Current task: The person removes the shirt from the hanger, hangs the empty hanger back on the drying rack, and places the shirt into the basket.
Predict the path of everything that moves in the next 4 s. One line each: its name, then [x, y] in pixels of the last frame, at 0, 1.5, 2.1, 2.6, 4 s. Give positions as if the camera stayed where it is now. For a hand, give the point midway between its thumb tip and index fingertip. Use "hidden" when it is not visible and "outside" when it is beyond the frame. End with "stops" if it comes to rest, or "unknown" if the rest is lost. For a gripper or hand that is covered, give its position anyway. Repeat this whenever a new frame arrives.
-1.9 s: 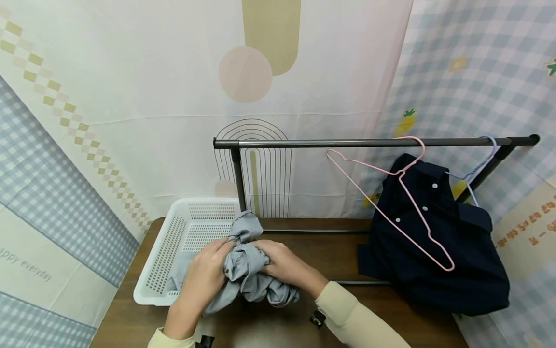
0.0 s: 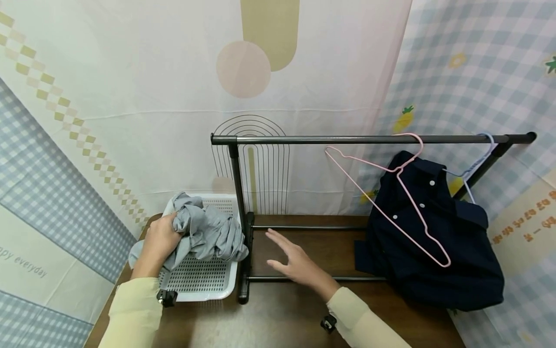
gray shirt: [198, 235] [209, 241] [200, 236] [198, 237] [199, 247]
left hand: [183, 223] [214, 214] [231, 231] [228, 240] [203, 226]
right hand: [268, 246] [317, 251] [324, 255] [327, 258] unknown

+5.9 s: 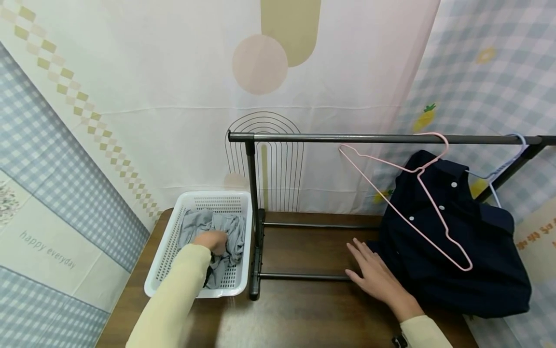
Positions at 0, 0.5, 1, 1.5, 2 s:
right hand: [349, 256] [352, 257] [363, 252] [388, 244] [413, 238]

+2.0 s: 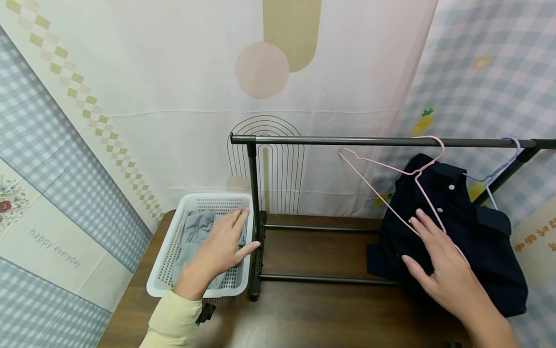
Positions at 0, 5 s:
left hand: [256, 225] [291, 232]

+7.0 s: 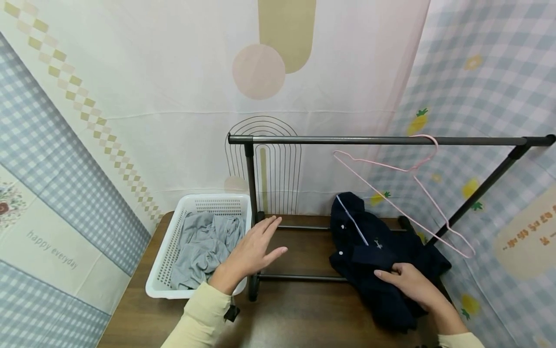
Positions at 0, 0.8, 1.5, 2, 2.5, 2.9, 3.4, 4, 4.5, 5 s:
navy button shirt: [384, 264] [368, 268] [352, 267] [351, 269] [337, 266] [319, 262] [304, 256] stops
blue wire hanger: [361, 232] [334, 229] [329, 222] [337, 233] [331, 225] [318, 212] [297, 197] [295, 196] [292, 196] [290, 199]
left hand: [285, 232] [294, 223] [328, 214] [341, 226] [338, 217] [326, 202] [308, 185] [305, 187] [297, 186] [297, 184]
right hand: [387, 274] [387, 277] [374, 270] [383, 273] [375, 245] [360, 236] [346, 218] [324, 205] [327, 210] [329, 213]

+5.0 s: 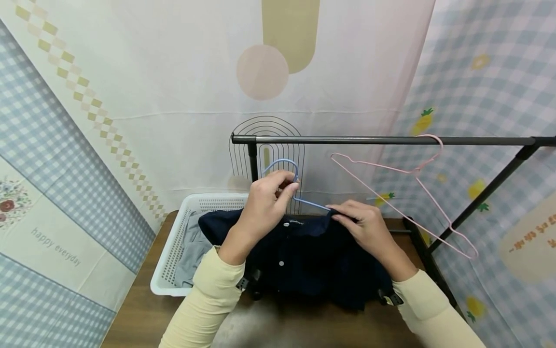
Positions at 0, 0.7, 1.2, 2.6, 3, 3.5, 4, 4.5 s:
navy button shirt: [304, 256] [306, 260] [306, 259] [308, 259] [307, 259] [304, 261] [306, 266] [310, 268]
blue wire hanger: [293, 198] [285, 203] [280, 203] [282, 204] [281, 203] [282, 204] [287, 205] [298, 209]
left hand: [300, 184] [291, 185] [285, 184] [286, 185] [285, 183] [285, 183] [291, 182] [305, 187]
right hand: [332, 213] [342, 218] [353, 219] [369, 221] [365, 228] [361, 235] [352, 243] [352, 248]

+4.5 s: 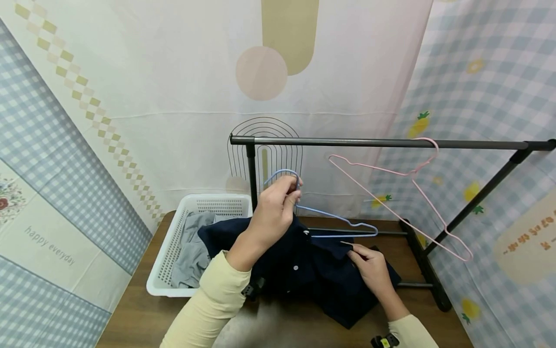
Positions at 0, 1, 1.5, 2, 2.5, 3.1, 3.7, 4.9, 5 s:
navy button shirt: [307, 269] [303, 271] [301, 272] [302, 273] [302, 273] [301, 273] [302, 273] [297, 272] [296, 272]
blue wire hanger: [295, 210] [301, 212] [301, 212] [304, 214] [306, 216] [308, 217] [312, 220] [332, 223] [336, 223]
left hand: [303, 188] [309, 190] [309, 192] [312, 195] [315, 197] [318, 198] [322, 202] [268, 220] [265, 218]
right hand: [349, 249] [339, 250] [353, 240] [347, 224] [336, 232] [336, 241] [340, 248] [364, 253] [367, 253]

